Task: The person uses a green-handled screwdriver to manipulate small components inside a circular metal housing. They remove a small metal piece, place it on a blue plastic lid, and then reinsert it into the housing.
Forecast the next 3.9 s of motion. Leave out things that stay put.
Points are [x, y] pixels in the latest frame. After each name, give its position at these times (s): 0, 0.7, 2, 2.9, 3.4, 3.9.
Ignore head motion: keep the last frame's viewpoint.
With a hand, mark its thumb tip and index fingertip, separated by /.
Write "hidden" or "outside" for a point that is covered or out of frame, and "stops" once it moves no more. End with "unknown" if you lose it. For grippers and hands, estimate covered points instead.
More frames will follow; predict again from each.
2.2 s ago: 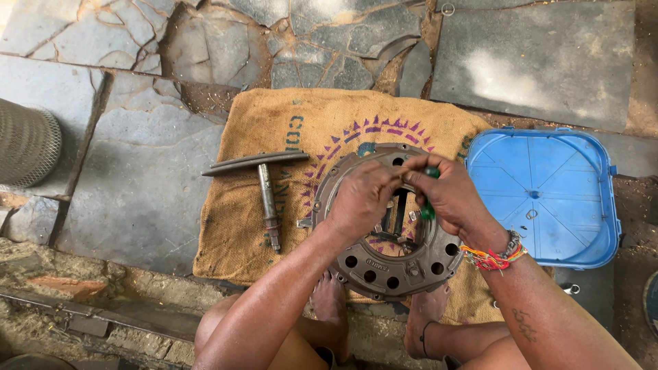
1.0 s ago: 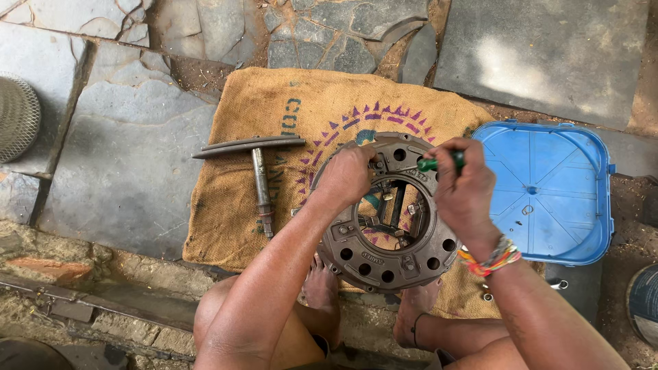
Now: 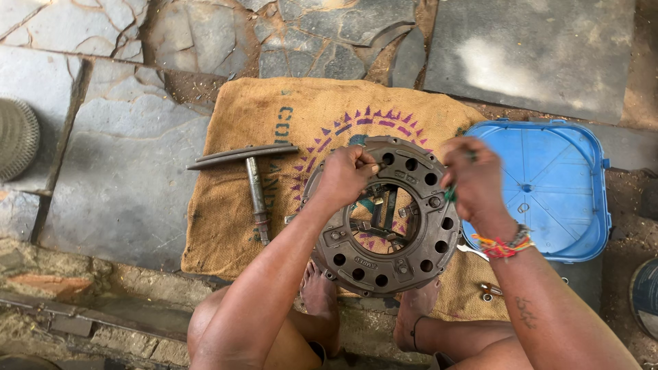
green-handled screwdriver: [451, 191] [519, 207] [485, 206] [508, 229] hidden hidden
small metal ring clip: hidden [490, 164] hidden hidden [498, 217] [498, 217]
left hand: [377, 167]/[373, 167] [403, 181]/[403, 179] [442, 194]/[446, 189] [449, 252]/[453, 207] [442, 251]/[446, 211] [441, 258]/[442, 215]
right hand: [444, 149]/[446, 141] [504, 167]/[504, 172] [461, 209]/[457, 204] [496, 224]/[499, 226] [576, 210]/[580, 199] [507, 271]/[510, 268]

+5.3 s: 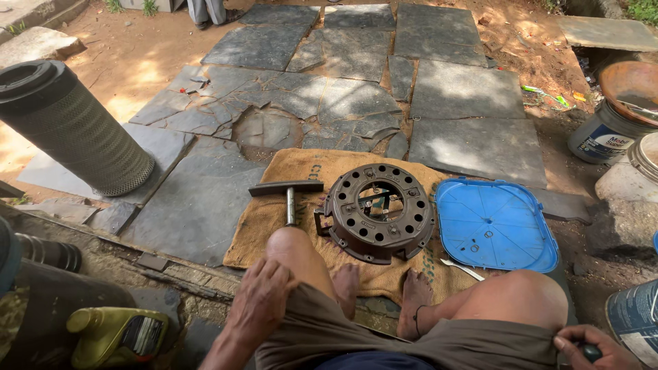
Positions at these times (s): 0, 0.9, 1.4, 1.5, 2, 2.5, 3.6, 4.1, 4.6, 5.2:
green-handled screwdriver: [590, 353] [539, 296] [493, 246] [486, 238] [461, 245] [445, 226] [434, 231] [435, 231] [436, 230] hidden
left hand: [293, 279]/[286, 282] [345, 263]/[338, 249] [366, 267]/[369, 263] [370, 260]/[373, 258] [396, 273]/[391, 262] [418, 258]/[424, 246] [415, 249]/[414, 245] [413, 250]/[418, 243] [415, 248]/[419, 241] [430, 276]/[409, 231]
right hand: [553, 334]/[558, 327] [621, 288]/[626, 286] [493, 210]/[501, 209] [492, 207]/[501, 208] [462, 242]/[472, 228] [442, 228]/[443, 215] [438, 215]/[431, 230] [435, 208]/[442, 234] [446, 206]/[433, 223] [431, 212]/[424, 209]

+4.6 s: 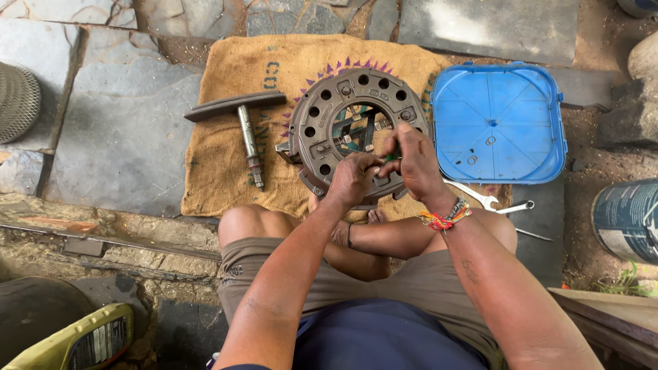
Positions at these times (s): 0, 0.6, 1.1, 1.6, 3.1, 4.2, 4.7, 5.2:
left hand: [375, 169]/[379, 161] [388, 199]/[369, 149] [386, 201]/[377, 159] [387, 164]/[385, 145] [387, 165]/[386, 155] [384, 173]/[384, 164] [388, 162]/[388, 147] [375, 178]/[371, 150]
right hand: [405, 127]/[389, 148] [385, 138]/[376, 134] [368, 152]/[361, 155] [378, 131]/[397, 128] [385, 164]/[402, 151] [396, 165]/[399, 147] [391, 161]/[383, 145] [398, 154]/[401, 139]

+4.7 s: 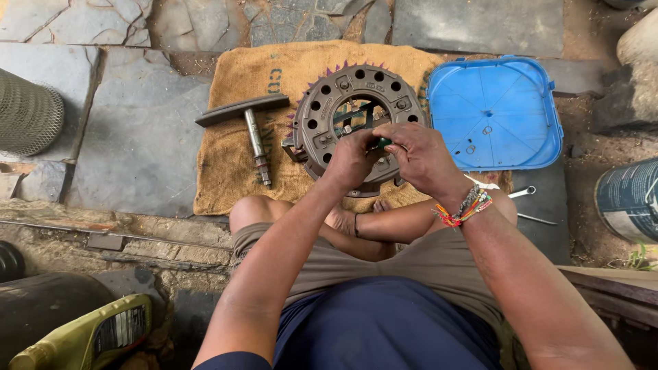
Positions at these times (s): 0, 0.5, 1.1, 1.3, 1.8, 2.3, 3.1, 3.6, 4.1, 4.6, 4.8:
left hand: [384, 151]/[384, 137] [374, 169]/[368, 142] [369, 184]/[367, 155] [371, 187]/[372, 158] [368, 193]/[372, 157] [366, 194]/[371, 157] [380, 175]/[374, 158] stops
right hand: [386, 147]/[377, 132] [393, 140]/[394, 125] [391, 138]/[386, 123] [389, 143]/[389, 124] [396, 140]/[398, 127] [393, 139]/[390, 126] [400, 141]/[401, 126] [389, 140]/[391, 125] [396, 139]/[392, 123] stops

